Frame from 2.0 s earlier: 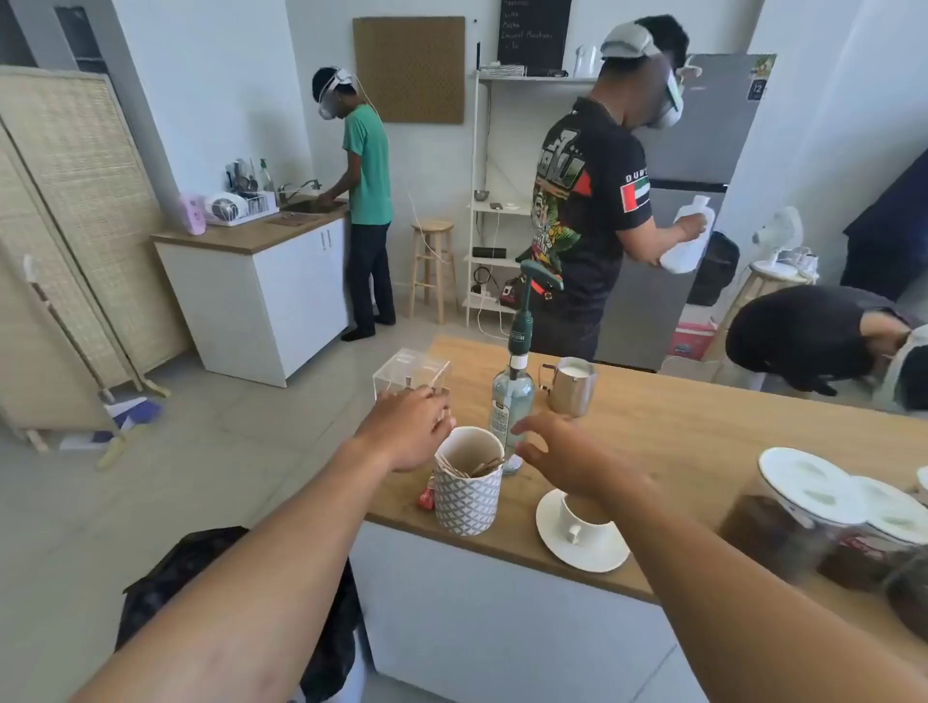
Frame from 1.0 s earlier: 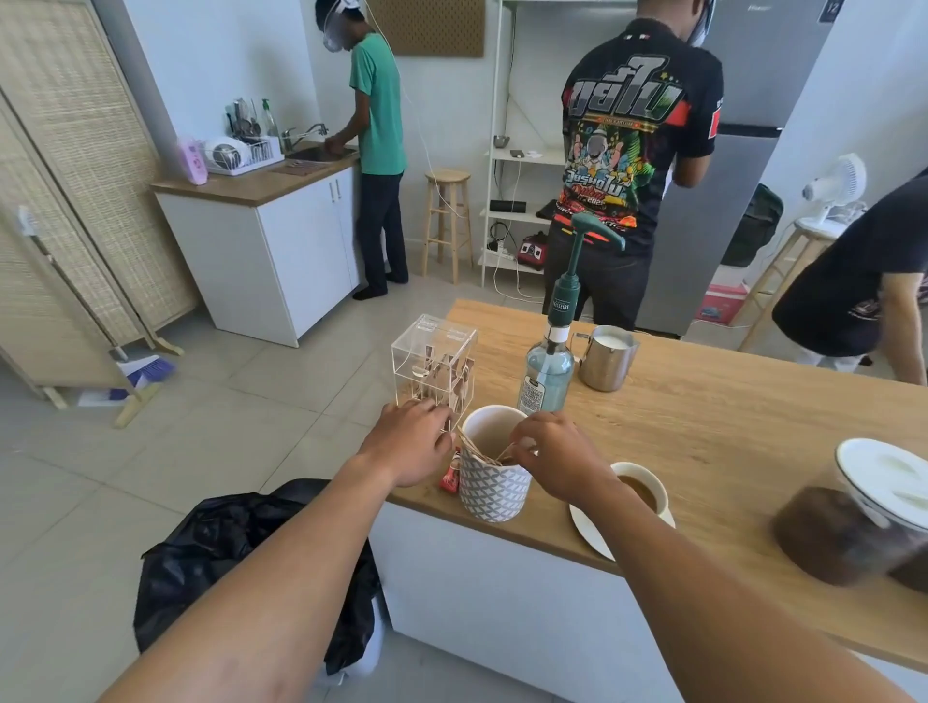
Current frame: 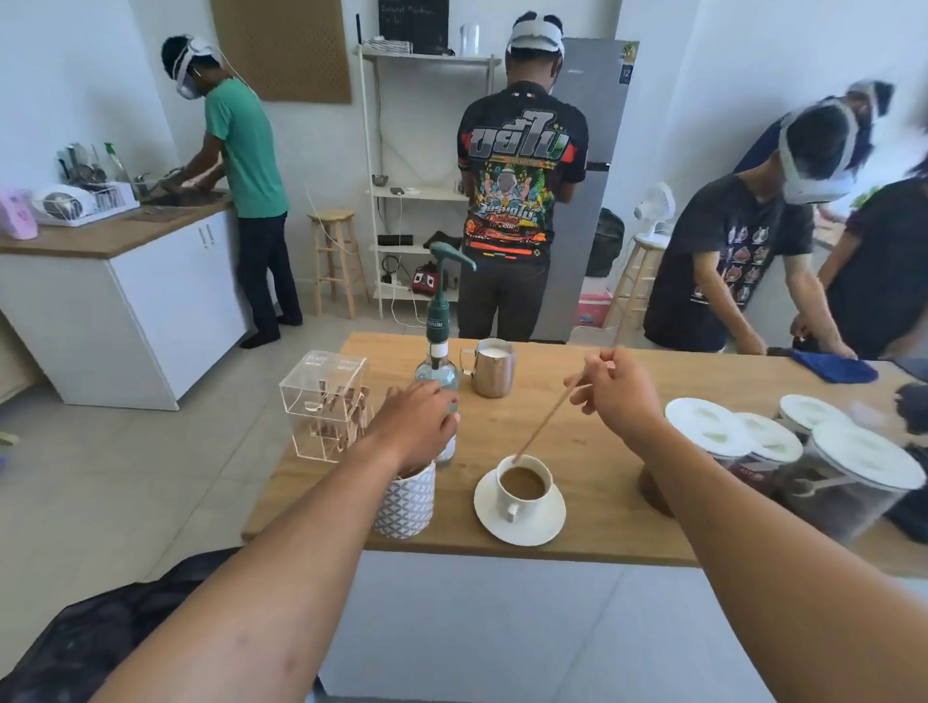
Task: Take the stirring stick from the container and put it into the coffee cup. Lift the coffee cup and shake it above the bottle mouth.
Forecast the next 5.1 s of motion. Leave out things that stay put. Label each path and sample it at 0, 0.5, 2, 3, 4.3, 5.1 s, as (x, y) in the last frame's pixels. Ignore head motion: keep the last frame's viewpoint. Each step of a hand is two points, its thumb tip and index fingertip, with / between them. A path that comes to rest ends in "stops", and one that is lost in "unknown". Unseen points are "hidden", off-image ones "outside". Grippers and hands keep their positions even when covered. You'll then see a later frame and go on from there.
wooden stirring stick: (547, 419) (632, 452) (553, 510) stops
left hand: (455, 410)/(457, 394) (530, 438)/(530, 421) (481, 497)/(486, 481) (482, 498)/(488, 490) (480, 500)/(481, 498) (493, 504)/(489, 467)
right hand: (595, 352)/(586, 360) (655, 418)/(642, 418) (558, 484)/(555, 481) (552, 488)/(555, 482) (555, 491)/(558, 488) (564, 493)/(565, 477)

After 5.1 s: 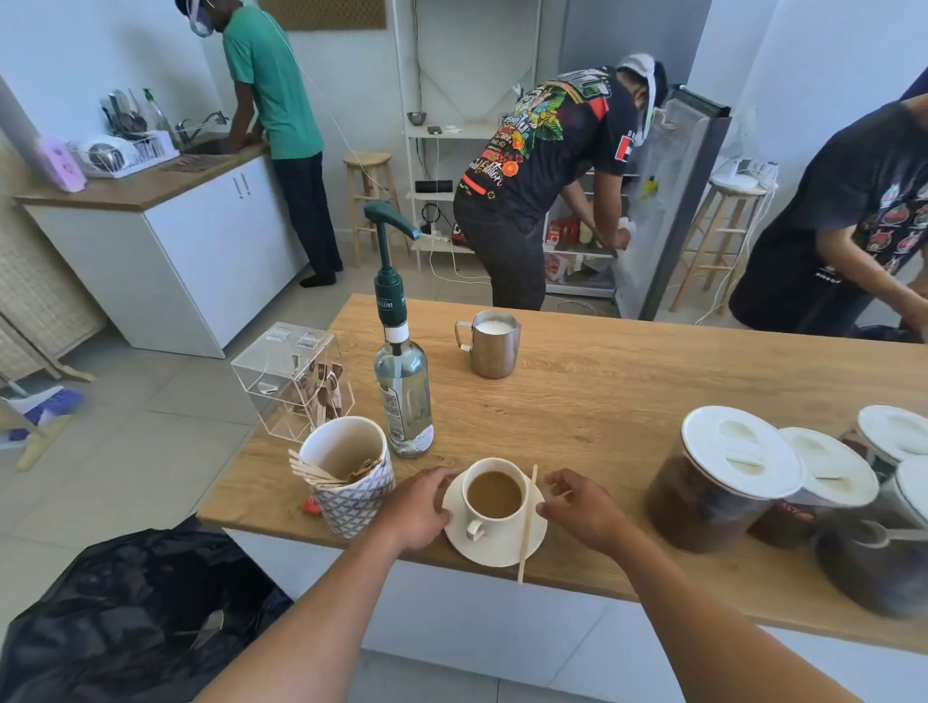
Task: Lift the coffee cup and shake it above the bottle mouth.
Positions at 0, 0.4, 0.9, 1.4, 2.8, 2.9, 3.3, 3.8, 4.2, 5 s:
white coffee cup: (494, 496) (494, 496) (495, 497) (494, 496) (473, 354) (468, 346) (444, 312) (436, 296) (440, 282) (437, 285)
left hand: (449, 512)/(454, 467) (468, 527)/(467, 462) (479, 531)/(482, 469) (476, 528)/(482, 468) (457, 381)/(462, 334) (456, 370)/(460, 323) (416, 337)/(427, 294) (407, 321)/(421, 279) (387, 135)/(382, 169) (395, 197)/(394, 229)
right hand: (536, 507)/(544, 485) (508, 535)/(525, 477) (493, 537)/(507, 480) (489, 535)/(502, 477) (465, 390)/(487, 337) (461, 383)/(482, 327) (432, 346)/(452, 289) (422, 335)/(440, 268) (425, 320)/(445, 255) (421, 324)/(444, 259)

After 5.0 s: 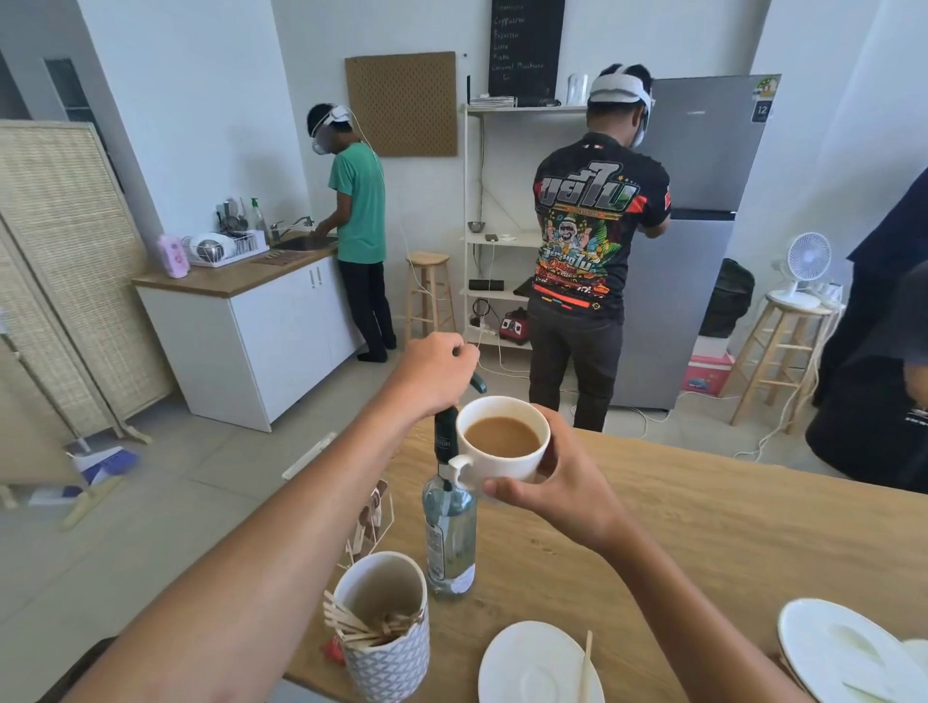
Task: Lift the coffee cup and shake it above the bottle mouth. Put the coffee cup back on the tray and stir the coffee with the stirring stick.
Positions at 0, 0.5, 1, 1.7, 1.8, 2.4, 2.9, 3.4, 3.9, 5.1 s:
white coffee cup: (502, 444) (499, 436) (497, 432) (492, 432) (492, 432) (490, 446) (507, 453) (539, 487) (561, 535) (554, 633)
left hand: (464, 345)/(460, 376) (457, 339)/(452, 373) (453, 339)/(450, 374) (452, 341)/(447, 376) (453, 341)/(447, 376) (455, 337)/(449, 368) (433, 329)/(429, 333) (476, 480)/(478, 456) (529, 575)/(557, 501) (537, 679)/(540, 595)
right hand: (482, 487)/(509, 412) (480, 479)/(507, 404) (477, 474)/(503, 400) (471, 474)/(499, 400) (471, 474)/(500, 400) (471, 490)/(501, 415) (488, 501)/(516, 421) (523, 537)/(549, 453) (559, 594)/(570, 498) (560, 695)/(563, 624)

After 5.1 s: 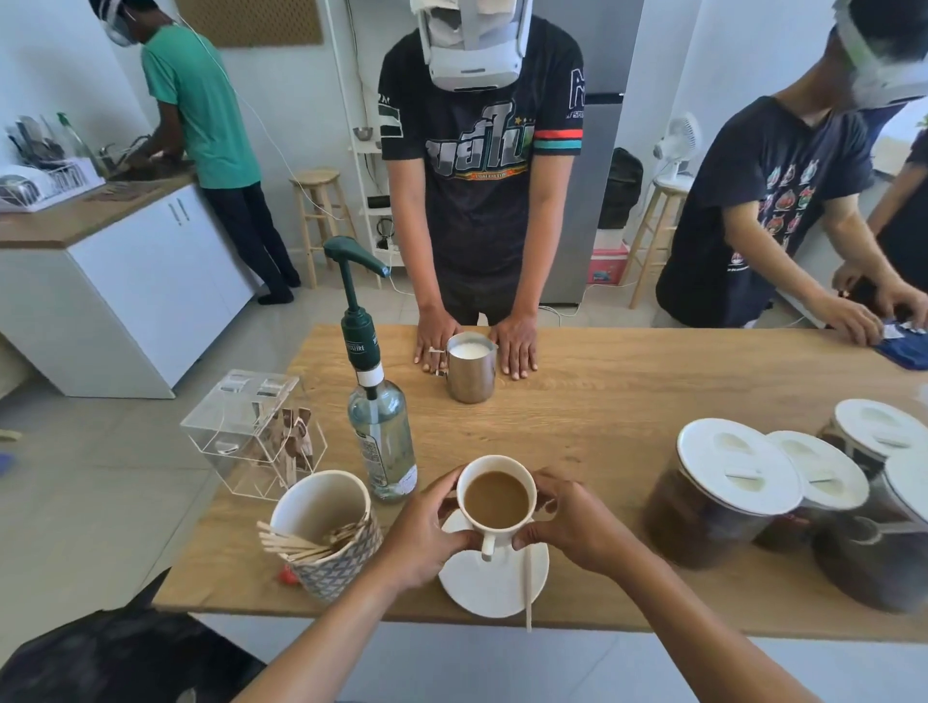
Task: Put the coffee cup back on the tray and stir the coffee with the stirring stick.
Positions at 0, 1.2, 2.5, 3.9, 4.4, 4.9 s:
wooden stirring stick: (528, 570) (528, 570) (528, 570) (523, 559) (552, 551) (535, 497)
white coffee cup: (496, 502) (492, 539) stops
left hand: (485, 541)/(479, 473) (490, 572)/(474, 504) (438, 538)/(434, 503) (440, 547)/(437, 521) stops
right hand: (507, 547)/(502, 491) (506, 576)/(502, 517) (545, 538)/(540, 527) (523, 503)/(528, 526) (556, 493)/(557, 510) (577, 446)/(572, 454)

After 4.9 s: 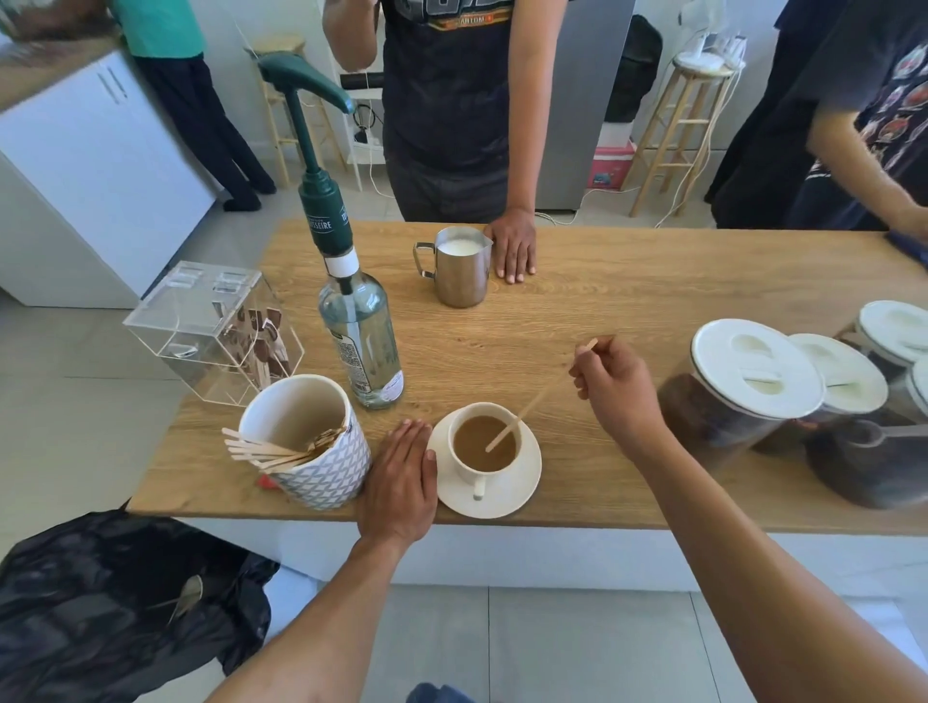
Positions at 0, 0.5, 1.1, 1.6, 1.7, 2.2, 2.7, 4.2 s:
wooden stirring stick: (539, 397) (531, 404) (527, 404) (522, 412) (532, 417) stops
right hand: (583, 346)/(577, 355) (545, 377)/(542, 385) (548, 385)/(538, 398) stops

